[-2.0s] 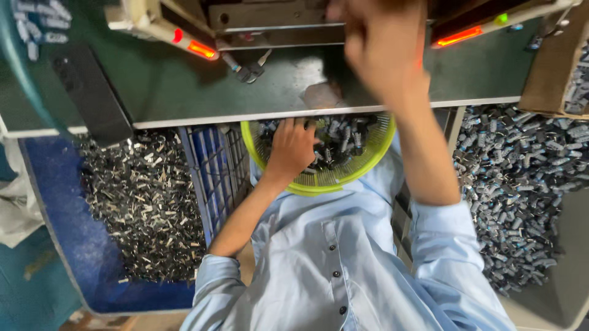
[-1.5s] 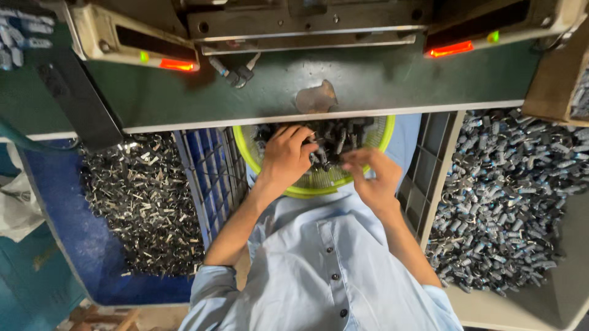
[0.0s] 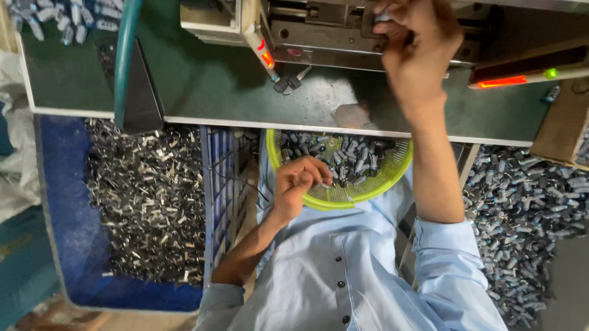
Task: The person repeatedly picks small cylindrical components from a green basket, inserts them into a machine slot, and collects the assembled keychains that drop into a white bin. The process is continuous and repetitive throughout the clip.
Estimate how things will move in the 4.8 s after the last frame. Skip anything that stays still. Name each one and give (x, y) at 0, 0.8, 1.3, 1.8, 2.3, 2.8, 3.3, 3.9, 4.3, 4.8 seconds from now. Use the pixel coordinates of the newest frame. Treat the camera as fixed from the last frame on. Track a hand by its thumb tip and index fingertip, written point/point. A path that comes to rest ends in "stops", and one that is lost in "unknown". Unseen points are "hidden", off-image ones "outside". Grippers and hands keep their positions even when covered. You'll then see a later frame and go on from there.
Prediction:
grey lock cylinder with blue cap: hidden (344, 167) (390, 132) hidden hidden hidden hidden hidden hidden hidden
grey lock cylinder with blue cap: hidden hidden hidden hidden (314, 172) (346, 172) (368, 151) (385, 18) (377, 19) (378, 23)
black-headed key: hidden hidden hidden hidden hidden (329, 177) (308, 169) (295, 171) (311, 167) hidden
left hand: (312, 172)/(319, 179) (335, 171)/(332, 160) (290, 188)/(295, 193) (321, 182)/(318, 171) (338, 184)/(332, 166) (335, 176)/(334, 170) (310, 173)/(310, 168) (309, 169)/(312, 173) (330, 169)/(327, 173) (328, 179)/(323, 170)
right hand: (397, 19)/(389, 10) (354, 167)/(363, 161) (387, 119)/(405, 123) unknown

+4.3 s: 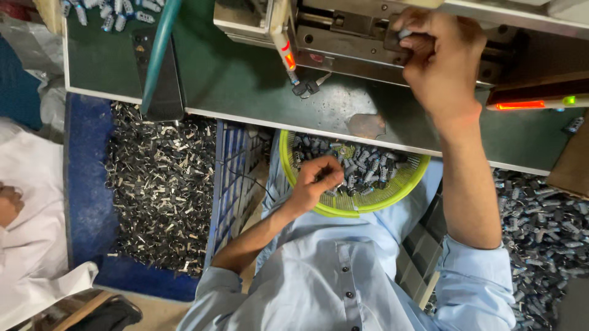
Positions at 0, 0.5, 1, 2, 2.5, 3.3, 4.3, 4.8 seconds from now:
grey lock cylinder with blue cap: hidden (344, 182) (356, 174) hidden hidden hidden hidden hidden
grey lock cylinder with blue cap: hidden hidden hidden hidden hidden outside (268, 139) (253, 126)
left hand: (342, 177)/(338, 180) (339, 187)/(335, 177) (344, 177)/(341, 173) (180, 48)/(172, 44) unknown
right hand: (418, 32)/(413, 27) (346, 181)/(347, 172) (356, 174)/(373, 167) (427, 37)/(417, 43) (351, 176)/(351, 175) (342, 176)/(340, 175) (335, 198)/(327, 190) (333, 197)/(325, 188)

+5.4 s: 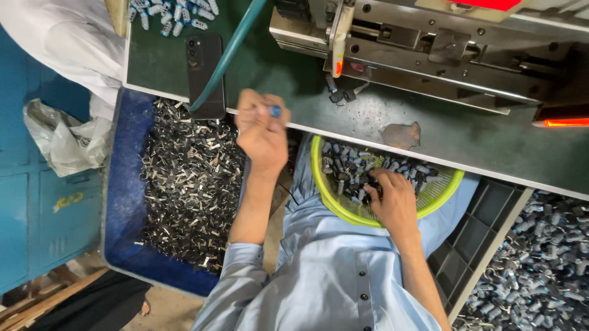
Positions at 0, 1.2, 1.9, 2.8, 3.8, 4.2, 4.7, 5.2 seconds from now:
grey lock cylinder with blue cap: hidden hidden (368, 185) (403, 173) (367, 194) hidden hidden hidden
grey lock cylinder with blue cap: hidden hidden hidden hidden hidden hidden (232, 48) (332, 178)
left hand: (263, 108)/(263, 109) (352, 189)/(355, 172) (358, 189)/(358, 182) (248, 182)/(247, 190) outside outside (239, 51)/(228, 34) (335, 167)/(338, 161)
right hand: (366, 187)/(372, 178) (372, 195)/(372, 173) (366, 188)/(377, 186) (394, 175)/(406, 168) (372, 195)/(375, 191) (368, 200)/(372, 194) (365, 197)/(373, 187) (364, 196)/(371, 189)

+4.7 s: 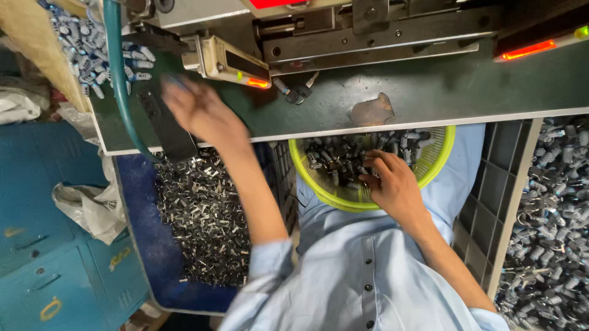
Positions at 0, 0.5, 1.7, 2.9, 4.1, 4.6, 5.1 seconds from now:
grey lock cylinder with blue cap: (177, 83) (314, 176) (366, 191) (374, 215) hidden hidden hidden
left hand: (183, 83)/(168, 71) (313, 163)/(313, 157) (141, 60)/(111, 46) (362, 227)/(353, 223) unknown
right hand: (363, 177)/(368, 165) (363, 177)/(367, 167) (360, 191)/(371, 177) (370, 208)/(375, 203) (323, 60)/(317, 25) (366, 154)/(362, 150) (369, 184)/(368, 166)

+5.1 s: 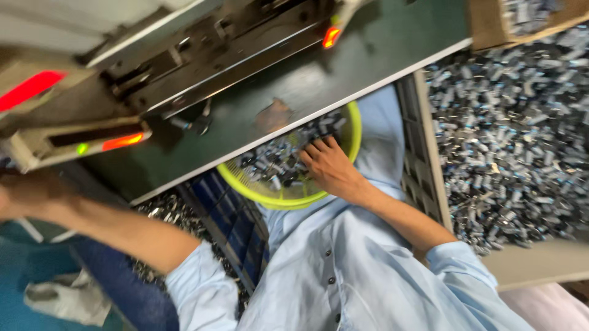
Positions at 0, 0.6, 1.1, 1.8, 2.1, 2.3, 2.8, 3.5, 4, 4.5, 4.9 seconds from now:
left hand: outside (150, 186)/(130, 192) (298, 170)/(294, 162) (289, 161)/(280, 146) (290, 164)/(282, 149) (290, 163)/(282, 147) (288, 130)/(288, 124) (302, 184)/(301, 167) (306, 175)/(299, 174) (309, 164)/(306, 157) (295, 168)/(294, 162)
right hand: (312, 175)/(304, 159) (323, 151)/(309, 141) (321, 155)/(307, 148) (325, 152)/(313, 122) (327, 148)/(322, 130) (325, 151)/(322, 134) (306, 124)/(302, 114) (325, 183)/(310, 175) (320, 160)/(309, 152) (328, 164)/(323, 157) (314, 156)/(317, 144)

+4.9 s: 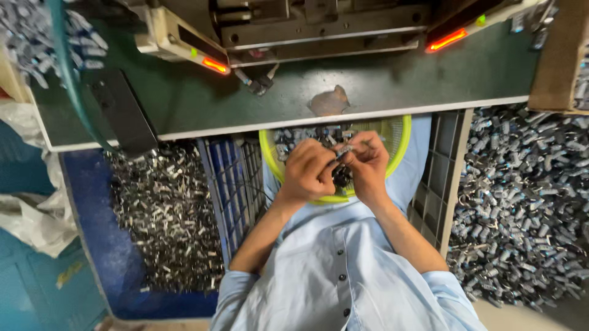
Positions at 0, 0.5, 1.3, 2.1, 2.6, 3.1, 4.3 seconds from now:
grey lock cylinder with blue cap: (344, 150) (353, 140) outside hidden hidden hidden hidden
grey lock cylinder with blue cap: hidden hidden hidden (334, 149) (346, 128) outside hidden
black-headed key: (331, 161) (302, 167) hidden hidden hidden hidden hidden
left hand: (329, 160)/(332, 153) (302, 167)/(302, 162) (298, 158)/(307, 171) (319, 158)/(315, 152) (263, 193)/(280, 183) (314, 152)/(312, 147) (313, 163)/(314, 155)
right hand: (345, 156)/(351, 146) (352, 136)/(360, 129) outside (335, 155)/(338, 146) (342, 128)/(354, 112) outside (359, 145)/(370, 131)

